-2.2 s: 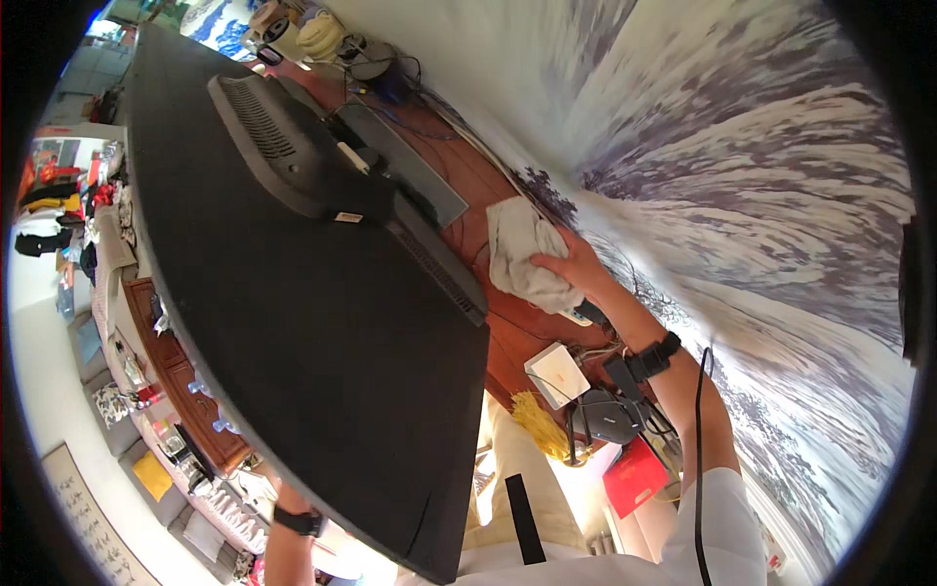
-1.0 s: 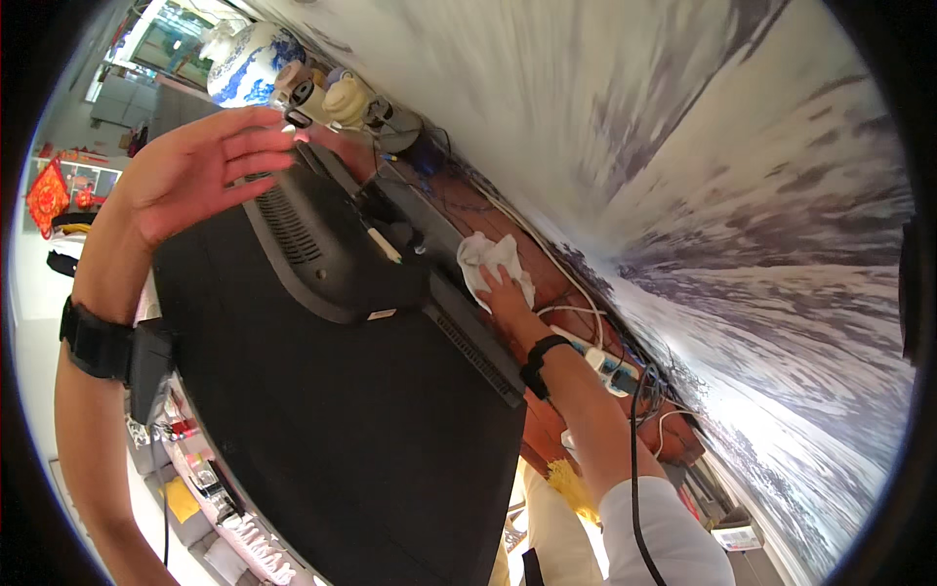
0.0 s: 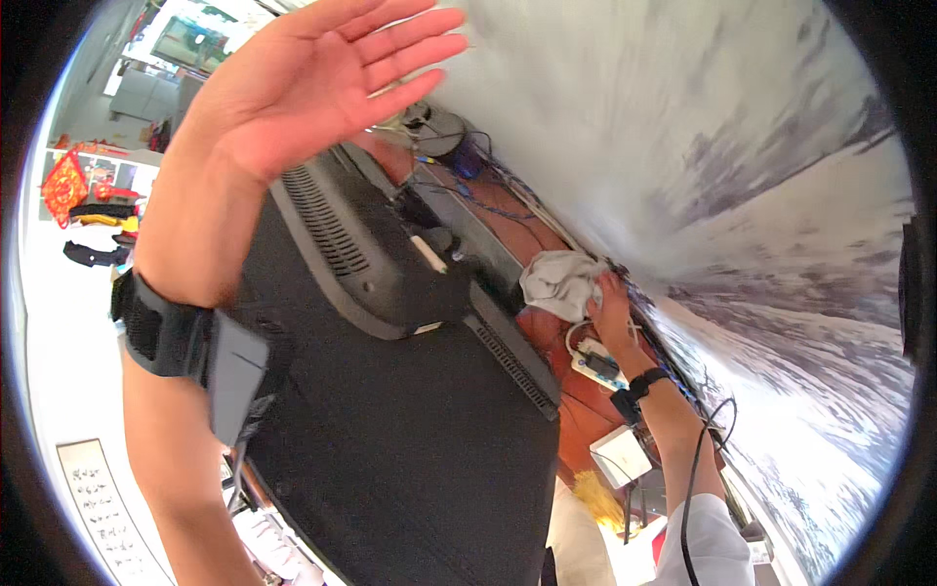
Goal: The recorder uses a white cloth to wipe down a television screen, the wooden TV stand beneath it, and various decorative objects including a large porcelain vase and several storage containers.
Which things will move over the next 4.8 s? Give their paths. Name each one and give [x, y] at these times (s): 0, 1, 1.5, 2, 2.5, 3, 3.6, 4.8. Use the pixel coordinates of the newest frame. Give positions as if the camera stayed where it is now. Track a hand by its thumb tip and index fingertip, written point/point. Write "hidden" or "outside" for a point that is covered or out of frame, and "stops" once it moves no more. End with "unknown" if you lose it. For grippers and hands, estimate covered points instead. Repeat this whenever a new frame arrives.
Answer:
white cloth: [561, 283] [555, 246] [575, 305] [426, 247] [259, 445] [251, 140] [313, 187] [234, 101]
left hand: outside outside/[482, 12] outside/[457, 11] [323, 5]/[425, 28] [184, 249]/[200, 222] [171, 137]/[179, 111] outside [300, 11]/[315, 11]
right hand: [587, 300]/[591, 280] [551, 274]/[540, 253] [587, 308]/[581, 289] [467, 288]/[443, 168] [289, 497]/[238, 402] [258, 155]/[266, 100] [311, 251]/[293, 216] [213, 143]/[209, 118]

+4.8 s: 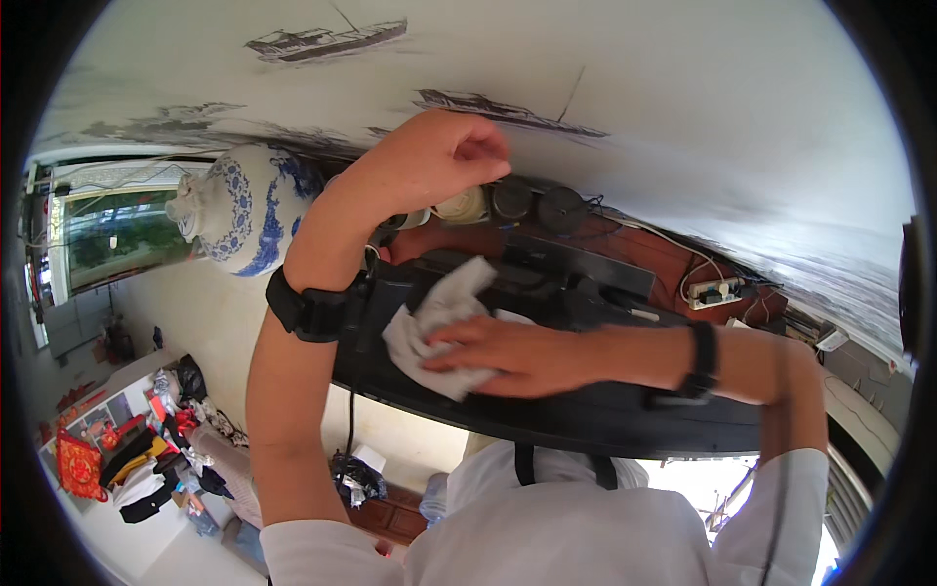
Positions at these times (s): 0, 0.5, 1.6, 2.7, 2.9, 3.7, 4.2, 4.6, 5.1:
white cloth: [442, 325] [356, 320] [521, 343] [676, 354] [701, 370] [680, 360] [684, 356] [704, 375] [684, 356]
left hand: [496, 171]/[492, 159] [365, 225]/[364, 218] [538, 335]/[562, 314] [650, 361]/[676, 343] [687, 392]/[710, 376] [674, 377]/[667, 365] [682, 372]/[671, 363] [677, 388]/[677, 379] [681, 363]/[679, 355]
right hand: [484, 387]/[435, 368] [406, 371]/[364, 354] [564, 372]/[531, 361] [703, 385]/[680, 380] [725, 424]/[705, 405] [760, 458]/[771, 418] [761, 456]/[775, 415] stops

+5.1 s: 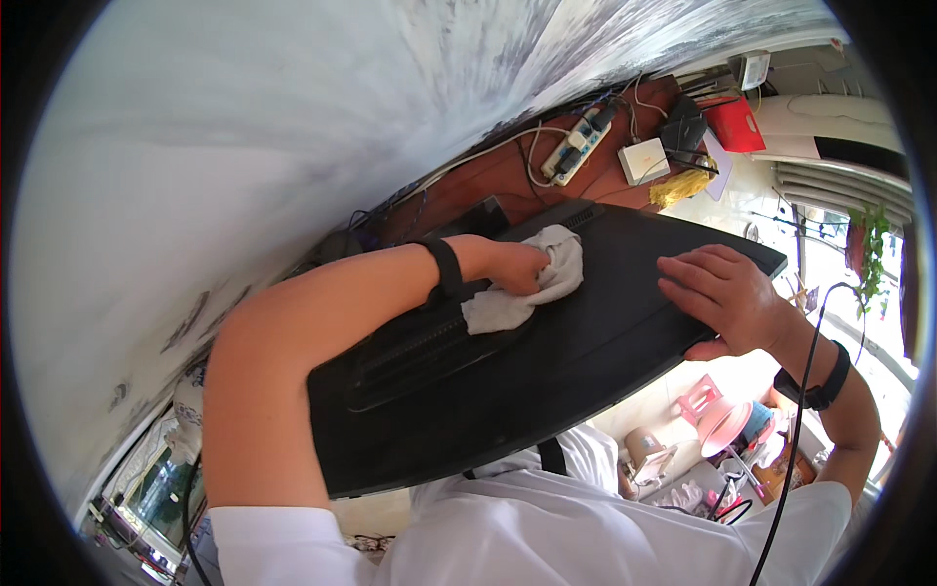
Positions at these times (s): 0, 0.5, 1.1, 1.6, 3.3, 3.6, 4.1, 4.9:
white cloth: [539, 277] [489, 338] [387, 375] [491, 280] [599, 279] [524, 258] [411, 329] [464, 247]
left hand: [535, 291]/[537, 277] [436, 384]/[464, 355] [361, 427]/[370, 407] [476, 306]/[488, 289] [583, 346]/[582, 326] [500, 288]/[504, 278] [383, 388]/[401, 372] [429, 275]/[442, 257]

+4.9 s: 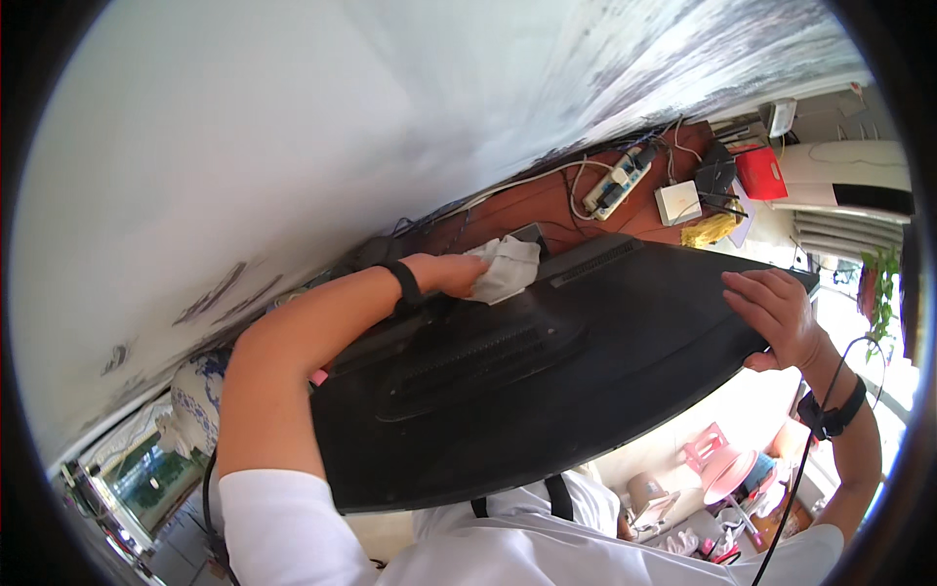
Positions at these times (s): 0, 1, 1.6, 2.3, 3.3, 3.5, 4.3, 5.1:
white cloth: [504, 268] [480, 263] [466, 283] [441, 274] [421, 301] [401, 311] [394, 302] [299, 348]
left hand: [467, 293]/[480, 276] [463, 281]/[469, 282] [456, 279]/[455, 280] [401, 304]/[425, 287] [398, 315]/[401, 308] [384, 325]/[384, 315] [382, 322]/[382, 313] [272, 374]/[266, 346]
right hand: [738, 364]/[734, 294] [738, 384]/[737, 305] [743, 387]/[740, 306] [752, 374]/[747, 297] [764, 394]/[764, 304] [768, 395]/[769, 307] [770, 369]/[772, 289] [747, 330]/[742, 273]

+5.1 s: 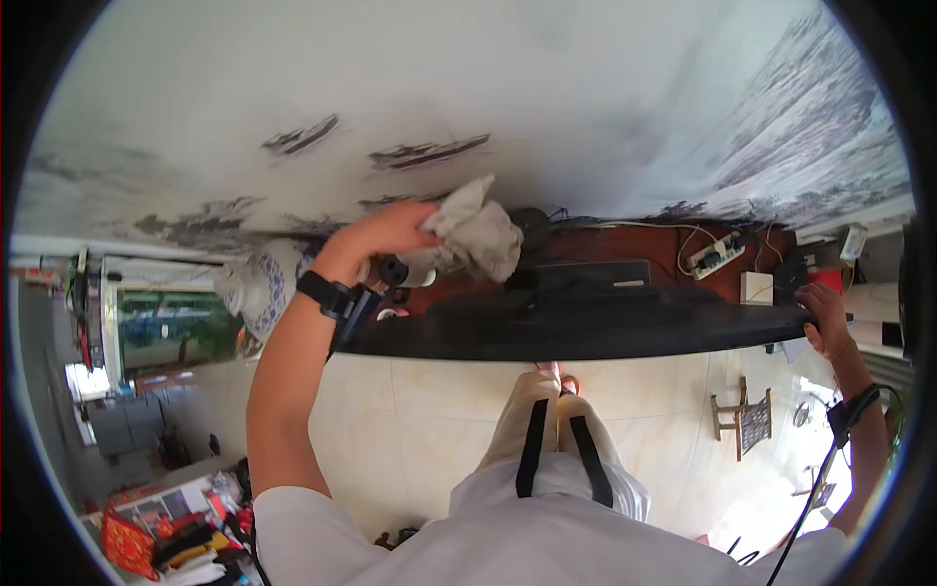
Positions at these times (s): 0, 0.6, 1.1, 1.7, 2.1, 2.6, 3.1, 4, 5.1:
white cloth: [474, 234] [231, 279] [242, 419] [328, 389] [369, 347] [423, 336] [396, 307] [360, 314] [343, 330]
pink mug: [389, 314] [389, 314] [389, 314] [389, 314] [389, 314] [389, 314] [396, 322] [359, 377] [346, 381]
left hand: [437, 242]/[441, 222] [187, 319]/[188, 275] [256, 406]/[259, 381] [386, 403]/[394, 391] [403, 371]/[407, 365] [396, 361]/[389, 350] [401, 338]/[397, 335] [360, 393]/[363, 394] [348, 397]/[350, 393]
right hand: [803, 329]/[802, 297] [803, 309]/[803, 283] [584, 442]/[576, 422] [405, 391]/[410, 383] [467, 355]/[475, 347] [487, 351]/[504, 334] [446, 329]/[444, 307] [405, 348]/[395, 328] [387, 352]/[372, 346]

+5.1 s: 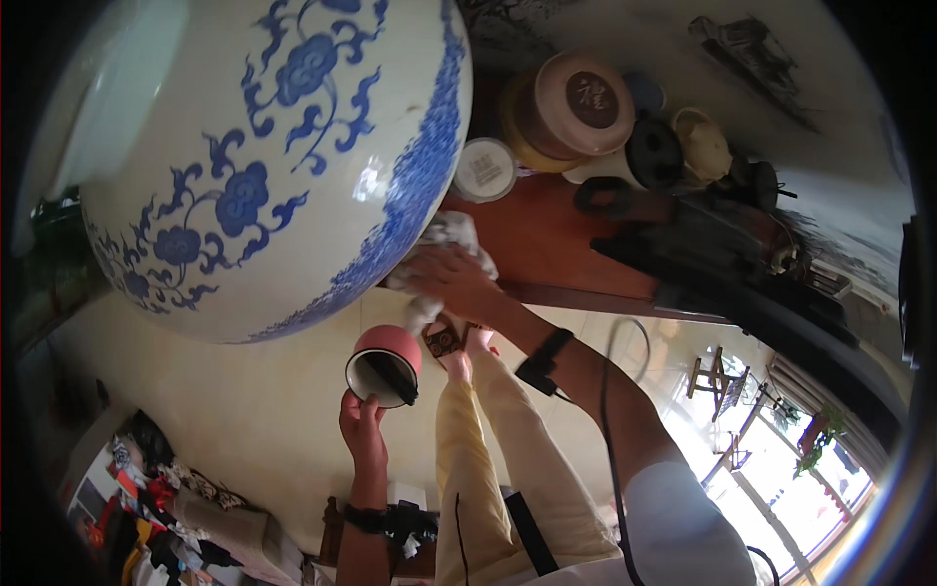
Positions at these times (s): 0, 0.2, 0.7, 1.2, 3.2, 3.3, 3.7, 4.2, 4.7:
white cloth: [442, 259] [535, 240] [578, 273] [584, 272] [651, 268] stops
pink mug: [382, 369] [415, 336] [494, 258] [527, 249] stops
round pink tin with brown label: [584, 103] [584, 103] [584, 103] [584, 103] [613, 235] [593, 251] [477, 330] [431, 260] [437, 245]
left hand: [372, 394]/[369, 380] [399, 360]/[396, 353] [476, 279]/[468, 287] [534, 290]/[513, 250] [612, 280]/[635, 161] [608, 295]/[630, 181] [505, 363]/[484, 291] [455, 289]/[430, 232] [465, 283]/[464, 241]
right hand: [440, 288]/[412, 276] [537, 280]/[525, 243] [570, 297]/[575, 264] [571, 297]/[576, 261] [620, 263]/[590, 238] [620, 277]/[592, 254] [600, 312]/[602, 288] [554, 209]/[560, 190] [579, 219]/[589, 213]

